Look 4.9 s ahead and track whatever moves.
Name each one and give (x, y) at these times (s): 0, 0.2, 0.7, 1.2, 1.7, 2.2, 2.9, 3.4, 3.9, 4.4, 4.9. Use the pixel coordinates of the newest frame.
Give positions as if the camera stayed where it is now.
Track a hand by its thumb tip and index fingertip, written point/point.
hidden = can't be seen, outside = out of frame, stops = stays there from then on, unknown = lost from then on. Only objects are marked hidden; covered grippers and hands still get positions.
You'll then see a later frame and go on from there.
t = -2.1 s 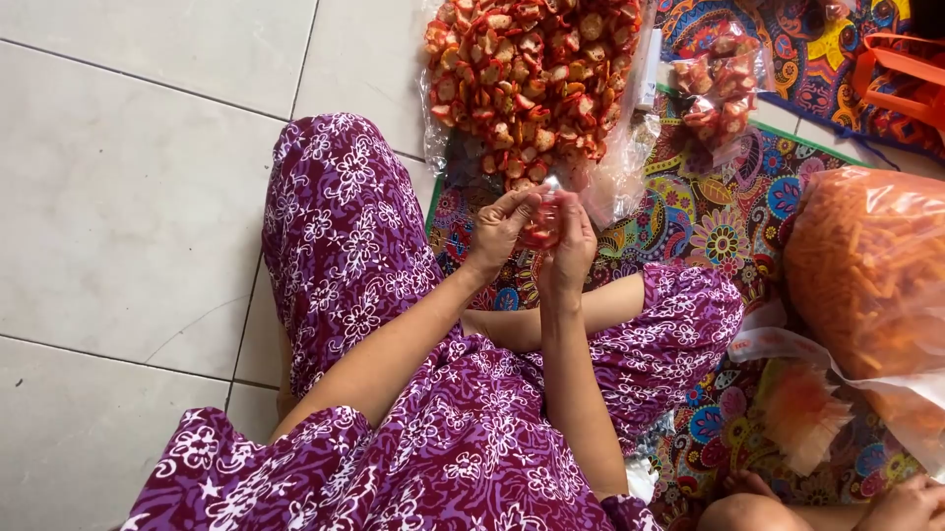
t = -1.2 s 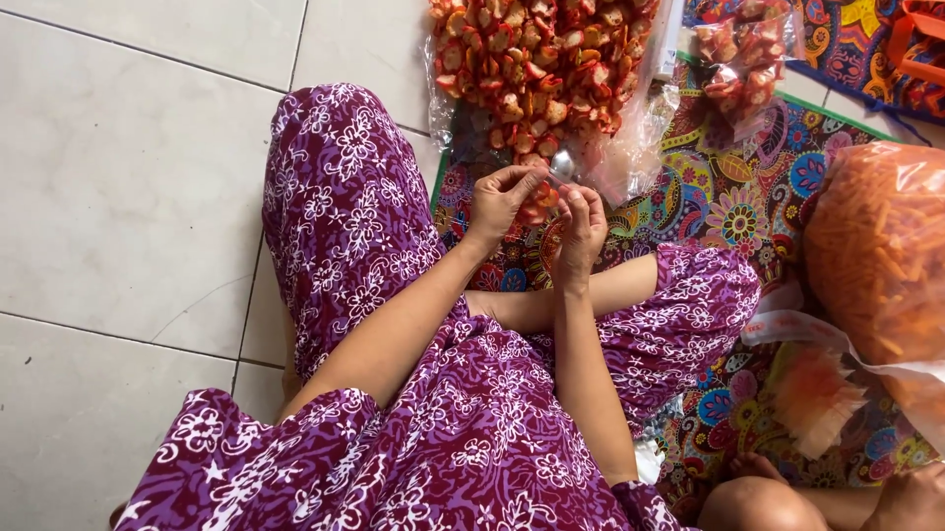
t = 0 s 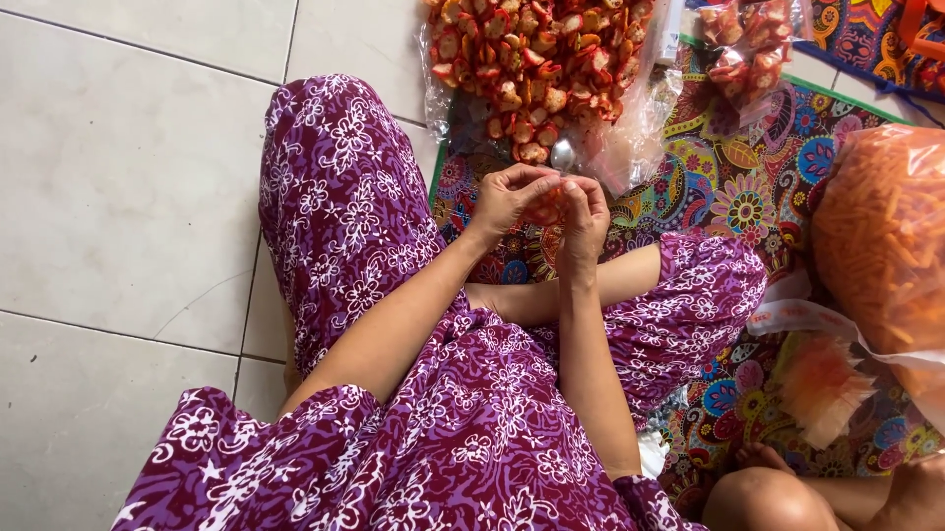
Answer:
small clear bag of red-edged chips: (545, 205) (541, 210) (540, 209) (533, 209) (524, 198) (536, 210) (553, 197) (553, 208) (550, 205) (536, 190) (548, 213)
left hand: (563, 180)/(557, 175) (559, 182)/(554, 182) (557, 178)/(557, 176) (548, 177)/(551, 179) (530, 158)/(530, 170) (552, 175)/(549, 179) (550, 167)/(553, 166) (549, 177)/(551, 179) (562, 181)/(558, 179) (531, 162)/(529, 166) (572, 239)/(571, 188)
right hand: (571, 180)/(569, 181) (564, 182)/(563, 184) (565, 182)/(564, 187) (548, 182)/(547, 184) (537, 187)/(537, 193) (552, 186)/(549, 187) (586, 175)/(581, 177) (569, 172)/(568, 176) (581, 176)/(568, 166) (548, 219)/(560, 204) (569, 211)/(576, 199)

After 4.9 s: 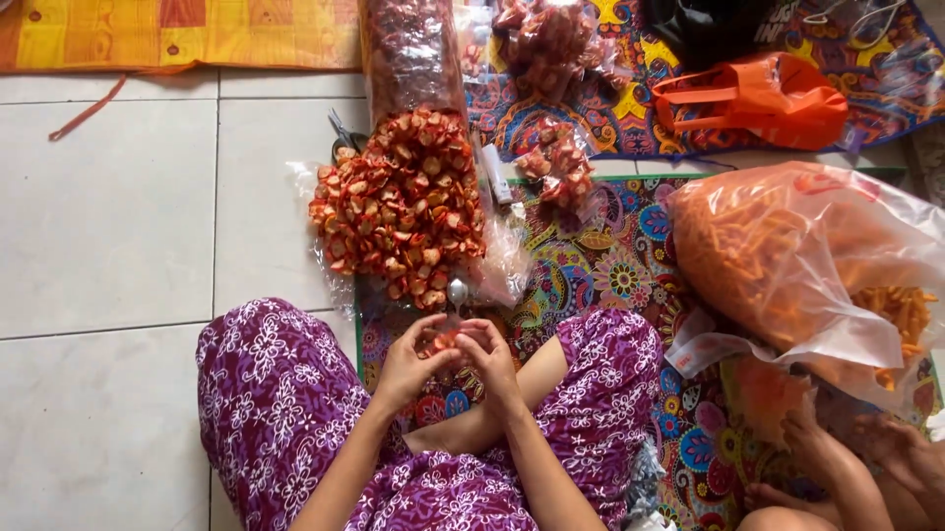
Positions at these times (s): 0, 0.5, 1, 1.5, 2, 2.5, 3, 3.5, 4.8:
small clear bag of red-edged chips: (442, 342) (568, 185) (559, 179) (559, 179) (559, 179) hidden hidden hidden hidden
small clear plastic bag: hidden hidden hidden (507, 289) (459, 307) (442, 310) (429, 326) (423, 316) (407, 304)
left hand: (464, 358)/(448, 317) (423, 309)/(419, 297) (413, 304)/(412, 293) (419, 311)/(419, 302) (445, 328)/(441, 329) (438, 327)/(438, 329) (423, 306)/(422, 304) (447, 324)/(408, 295) (411, 302)/(424, 288)
right hand: (454, 335)/(460, 323) (580, 191)/(592, 176) (551, 237)/(552, 235) (524, 300)/(526, 300) (475, 326)/(469, 316) (438, 337)/(445, 326) (436, 332)/(436, 324) (440, 328)/(439, 320) (421, 330)/(433, 312)

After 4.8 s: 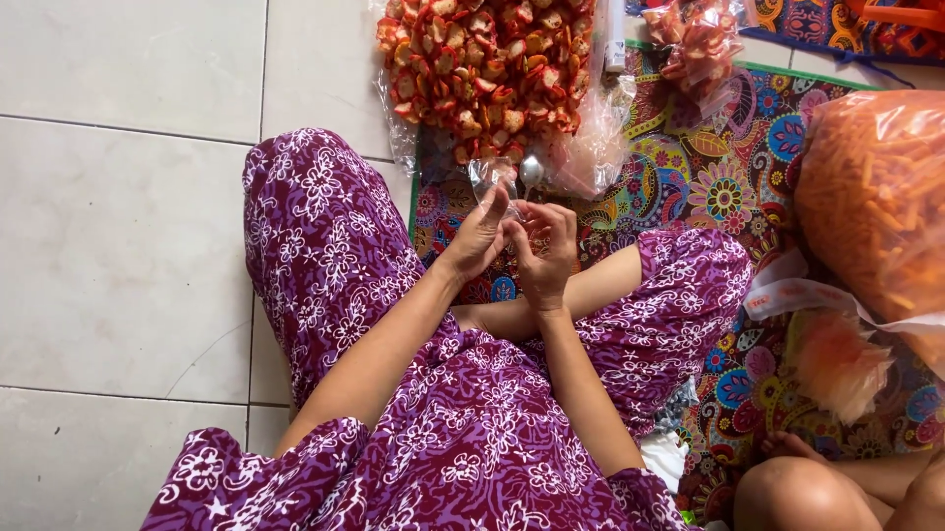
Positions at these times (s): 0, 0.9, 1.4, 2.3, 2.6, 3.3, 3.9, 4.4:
small clear plastic bag: (495, 186) (470, 187) (449, 185) (451, 182) (454, 184) (460, 185) (466, 185) (478, 162)
metal spoon: (530, 174) (530, 174) (524, 200) (566, 142) (570, 145) (559, 159) (571, 144) (577, 124)
left hand: (503, 185)/(512, 172) (489, 180)/(490, 170) (438, 162)/(459, 162) (441, 161)/(452, 163) (443, 161)/(441, 157) (452, 159)/(457, 155) (456, 162)/(458, 157) (443, 129)/(482, 144)
right hand: (505, 219)/(524, 201) (540, 210)/(538, 201) (528, 226)/(529, 202) (575, 148)/(567, 134) (585, 154)/(580, 139) (582, 157)/(582, 146) (580, 140)/(588, 130) (606, 133)/(616, 123)

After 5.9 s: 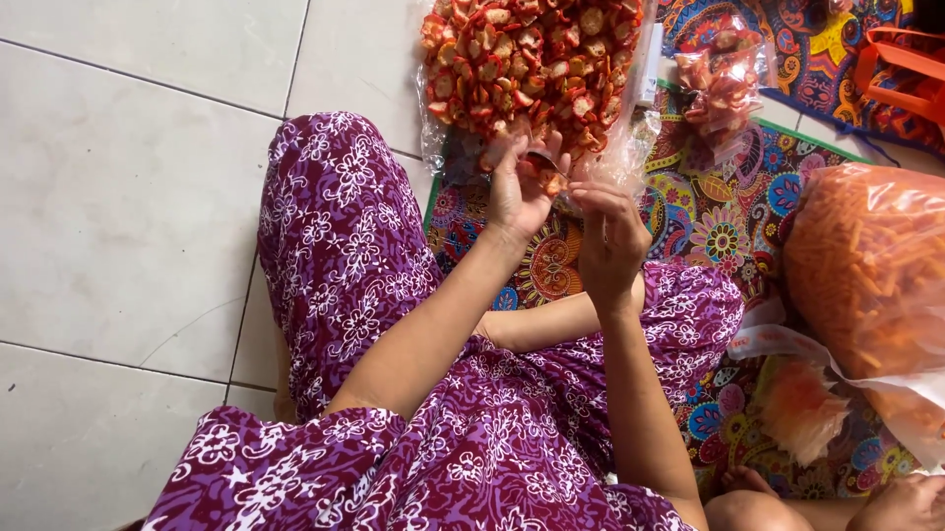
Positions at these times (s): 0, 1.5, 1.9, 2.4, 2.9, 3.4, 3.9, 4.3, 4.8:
small clear plastic bag: (529, 165) (569, 103) (543, 111) (530, 128) (531, 138) (531, 140) (534, 134) (542, 123) (554, 117)
metal spoon: (558, 177) (620, 118) (640, 128) (620, 127) (618, 132) (612, 131) (626, 119) (643, 125) (611, 118)
left hand: (520, 133)/(526, 146) (544, 59)/(568, 75) (487, 63)/(521, 92) (489, 88)/(519, 99) (494, 93)/(533, 114) (495, 99)/(513, 124) (509, 97)/(513, 117) (514, 90)/(486, 119) (527, 87)/(505, 113)
right hand: (589, 194)/(570, 194) (657, 127)/(666, 104) (670, 144)/(674, 120) (648, 128)/(655, 111) (653, 133)/(657, 122) (638, 132)/(648, 123) (669, 129)/(682, 115) (711, 128)/(719, 102) (636, 113)/(644, 88)

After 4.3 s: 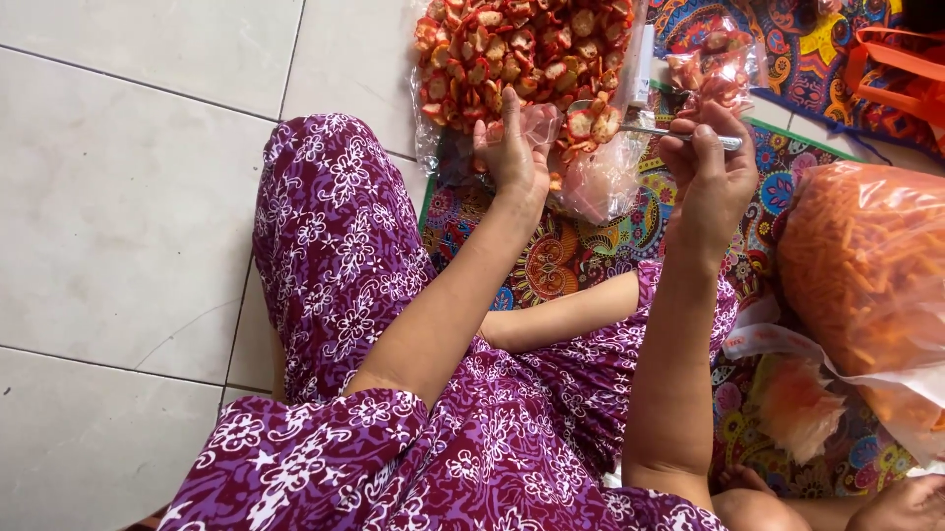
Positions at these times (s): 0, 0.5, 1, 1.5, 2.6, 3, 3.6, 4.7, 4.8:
small clear plastic bag: (537, 127) (549, 121) (555, 114) (500, 178) (524, 188) (533, 167) (539, 161) (530, 178) (539, 167)
metal spoon: (638, 128) (605, 122) (616, 107) (584, 211) (597, 169) (621, 178) (596, 162) (562, 171) (562, 171)
left hand: (509, 94)/(482, 123) (523, 91)/(501, 116) (527, 81)/(515, 105) (470, 141)/(485, 159) (501, 152)/(509, 168) (504, 137)/(503, 166) (509, 133)/(512, 155) (512, 165)/(505, 157) (525, 149)/(515, 139)
right hand: (705, 131)/(713, 105) (630, 117)/(638, 92) (661, 136)/(664, 121) (627, 204)/(625, 189) (640, 187)/(649, 179) (681, 186)/(688, 173) (631, 186)/(620, 174) (522, 201)/(548, 200) (542, 177)/(546, 181)

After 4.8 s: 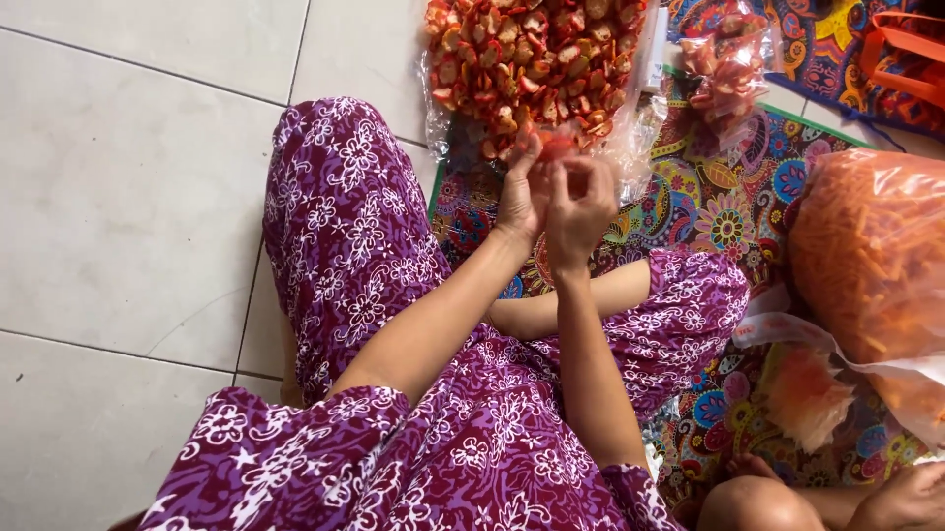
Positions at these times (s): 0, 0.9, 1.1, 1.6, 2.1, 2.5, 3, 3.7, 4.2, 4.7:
small clear plastic bag: (554, 149) (552, 169) (548, 197) (527, 199) (548, 212) (546, 215) stops
left hand: (539, 130)/(529, 121) (585, 192)/(571, 140) (572, 218)/(564, 196) (536, 173)/(529, 169) (550, 186)/(551, 186) (552, 193)/(550, 185) (551, 195)/(548, 191) (551, 187)/(550, 189) (552, 185)/(552, 187) (555, 193)/(553, 192)
right hand: (557, 158)/(560, 163) (601, 166)/(599, 166) (583, 196)/(590, 177) (538, 223)/(552, 197) (563, 205)/(563, 201) (574, 197)/(569, 198) (569, 207)/(566, 203) stops

